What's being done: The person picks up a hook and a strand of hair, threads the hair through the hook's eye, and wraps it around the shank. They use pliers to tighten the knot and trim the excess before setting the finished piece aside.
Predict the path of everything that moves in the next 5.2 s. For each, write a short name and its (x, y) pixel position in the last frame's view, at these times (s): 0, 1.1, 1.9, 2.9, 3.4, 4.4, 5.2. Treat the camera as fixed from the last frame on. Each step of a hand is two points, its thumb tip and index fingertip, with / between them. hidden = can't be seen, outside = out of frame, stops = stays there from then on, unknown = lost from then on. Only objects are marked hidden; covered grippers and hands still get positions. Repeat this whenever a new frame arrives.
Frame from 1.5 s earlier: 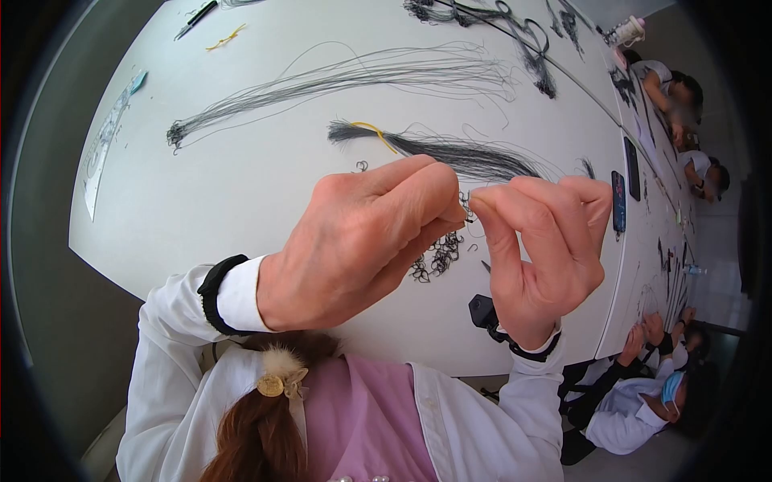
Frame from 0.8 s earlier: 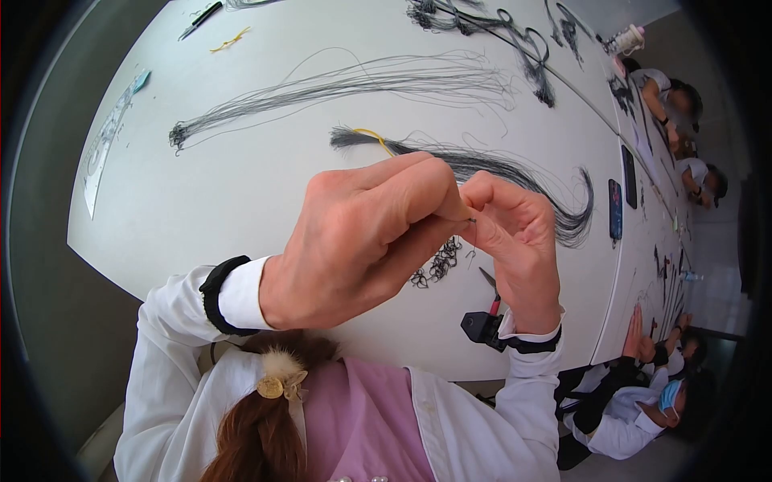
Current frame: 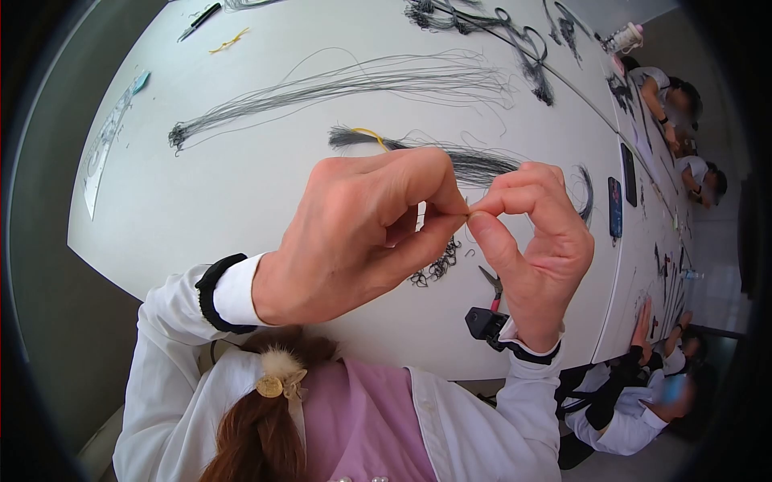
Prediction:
small black fishing hook: (467, 214) (455, 186) (473, 228) (463, 216) (467, 224) (452, 199) (463, 230)
thin dark strand: (469, 217) (445, 211) (480, 230) (468, 219) (467, 211) (445, 212) (462, 237)
left hand: (433, 217)/(430, 219) (421, 197)/(414, 199) (442, 226)/(434, 227) (437, 214)/(432, 214) (435, 222)/(430, 222) (425, 203)/(425, 199) (428, 229)/(426, 223)
right hand: (474, 218)/(484, 214) (447, 229)/(448, 222) (477, 201)/(490, 194) (474, 222)/(491, 217) (479, 206)/(486, 205) (459, 234)/(466, 224) (464, 217)/(477, 216)

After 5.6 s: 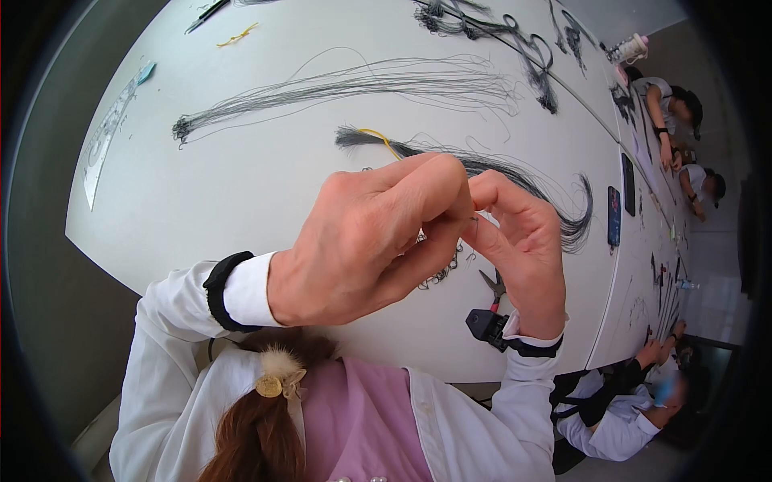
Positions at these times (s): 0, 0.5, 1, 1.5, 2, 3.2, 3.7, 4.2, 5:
small black fishing hook: (473, 219) (472, 209) (461, 183) (459, 182) (476, 225) (466, 199) (395, 93) (350, 58) (408, 90)
thin dark strand: (475, 227) (472, 216) (469, 199) (451, 199) (481, 219) (457, 221) (388, 219) (340, 236) (382, 194)
left hand: (434, 217)/(444, 224) (432, 210)/(435, 212) (449, 188)/(432, 192) (441, 186)/(429, 188) (434, 226)/(441, 223) (428, 203)/(429, 202) (388, 89)/(386, 105) (343, 55)/(348, 71) (397, 87)/(388, 101)
right hand: (455, 224)/(455, 219) (470, 214)/(486, 208) (443, 218)/(461, 189) (457, 222)/(460, 216) (483, 228)/(498, 213) (461, 235)/(469, 230) (393, 342)/(401, 333) (383, 346)/(380, 340) (391, 311)/(384, 303)

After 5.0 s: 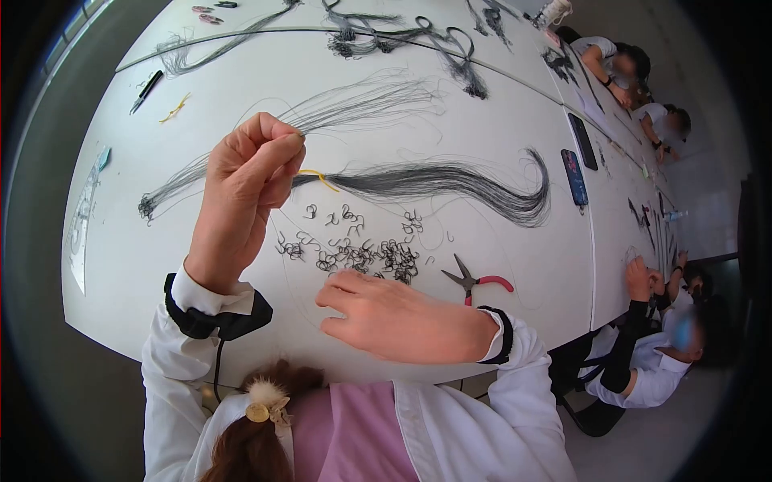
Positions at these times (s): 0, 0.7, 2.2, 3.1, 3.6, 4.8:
red-handled pliers: (472, 284) (472, 284) (472, 284) (472, 284) (473, 285) (446, 282)
small black fishing hook: (303, 135) (378, 223) (387, 243) (386, 242) (402, 259) (390, 247)
thin dark strand: (309, 229) (382, 223) (391, 242) (430, 243) (448, 247) (396, 248)
left hand: (292, 136)/(289, 150) (346, 225)/(350, 226) (375, 250)/(361, 245) (371, 247)/(363, 243) (389, 259)/(389, 258) (379, 254)/(366, 247)
right hand: (354, 328)/(345, 323) (385, 229)/(393, 225) (397, 244)/(403, 236) (474, 254)/(477, 220) (471, 320)/(493, 279) (469, 302)/(453, 266)

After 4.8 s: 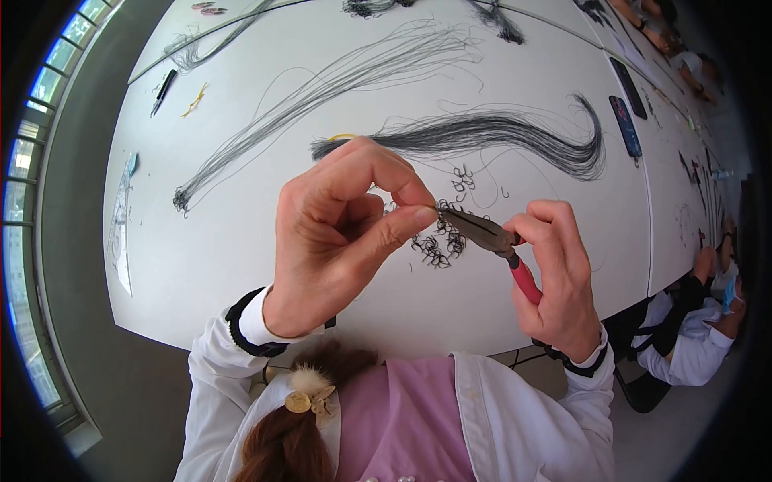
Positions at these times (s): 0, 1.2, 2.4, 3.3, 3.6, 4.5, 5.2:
red-handled pliers: (503, 246) (626, 209) (666, 255) (516, 253) hidden hidden (519, 254)
small black fishing hook: (435, 210) (375, 170) (364, 178) (407, 222) (408, 226) (405, 216) (398, 207)
thin dark strand: (444, 210) (499, 160) (521, 193) (449, 217) (432, 231) (417, 221) (432, 211)
left hand: (423, 218)/(408, 211) (362, 182)/(345, 177) (352, 182)/(329, 190) (395, 237)/(380, 227) (391, 239)/(379, 230) (388, 223)/(379, 224) (389, 216)/(379, 217)
right hand: (529, 268)/(510, 227) (623, 240)/(627, 203) (659, 276)/(671, 259) (510, 287)/(520, 226) (422, 255)/(413, 204) (429, 220)/(426, 219) (423, 226)/(420, 199)

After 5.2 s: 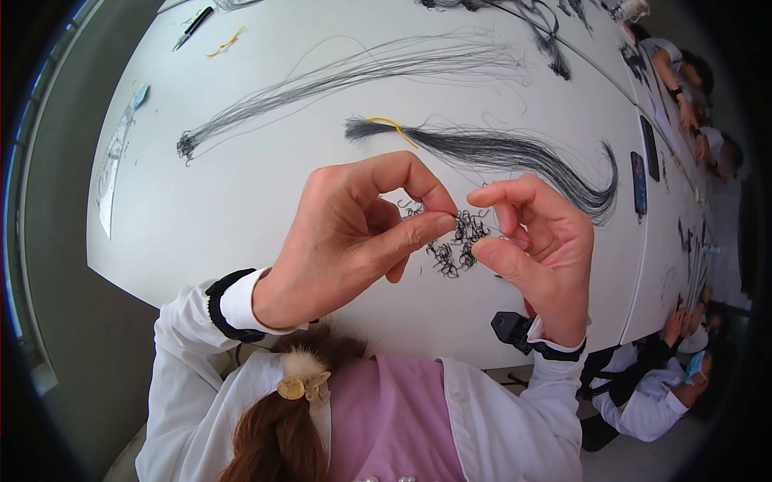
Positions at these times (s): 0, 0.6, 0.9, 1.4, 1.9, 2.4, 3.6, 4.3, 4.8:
small black fishing hook: (457, 218) (460, 238) (407, 204) (183, 146) (193, 147) hidden hidden hidden hidden
thin dark strand: (489, 230) (464, 237) (444, 211) (344, 83) (340, 85) hidden hidden hidden hidden
thin dark strand: hidden hidden hidden hidden hidden hidden (432, 117) (512, 126) (531, 133)
left hand: (446, 225)/(433, 223) (429, 241)/(434, 227) (390, 199)/(375, 202) (183, 152)/(178, 156) (190, 142)/(181, 148) (356, 146)/(350, 130) (396, 132)/(395, 124) (432, 76)/(426, 86) (408, 130)/(396, 147)
right hand: (472, 242)/(478, 215) (463, 236)/(464, 229) (466, 206)/(466, 203) (548, 87)/(551, 91) (488, 102)/(482, 95) (426, 141)/(427, 133) (444, 109)/(450, 108) (562, 127)/(558, 139) (600, 129)/(596, 139)

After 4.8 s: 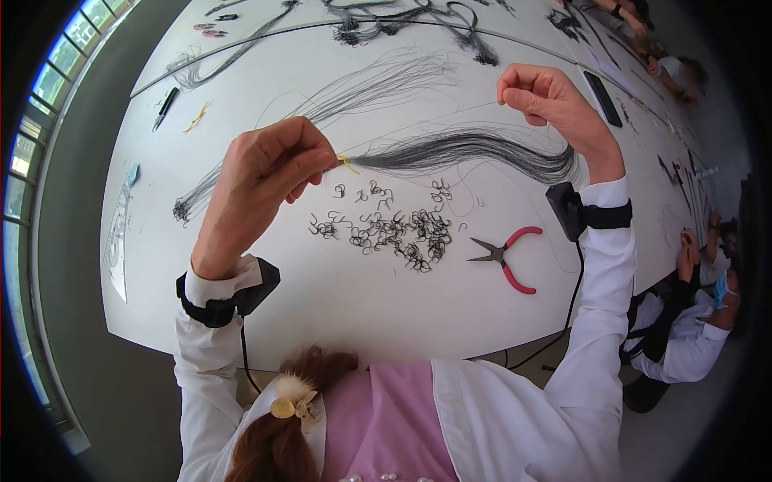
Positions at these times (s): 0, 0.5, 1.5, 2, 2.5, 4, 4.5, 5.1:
thin dark strand: (428, 122) (463, 129) (417, 179) (416, 179) (416, 180) (423, 170) stops
small black fishing hook: hidden hidden hidden hidden (378, 225) (422, 169) (416, 156) (412, 158)
left hand: (326, 153)/(322, 168) (353, 195)/(346, 198) (357, 251)/(366, 237) (363, 245)/(367, 236) (367, 230)/(373, 216) (413, 178)/(401, 174) (404, 157)/(403, 158) (406, 164)/(405, 169)
right hand: (501, 94)/(505, 104) (585, 79)/(585, 67) (419, 173)/(424, 175) (422, 176)/(430, 179) (422, 174)/(427, 176) (425, 155)/(427, 158) (433, 152)/(430, 112) (416, 169)/(406, 137)

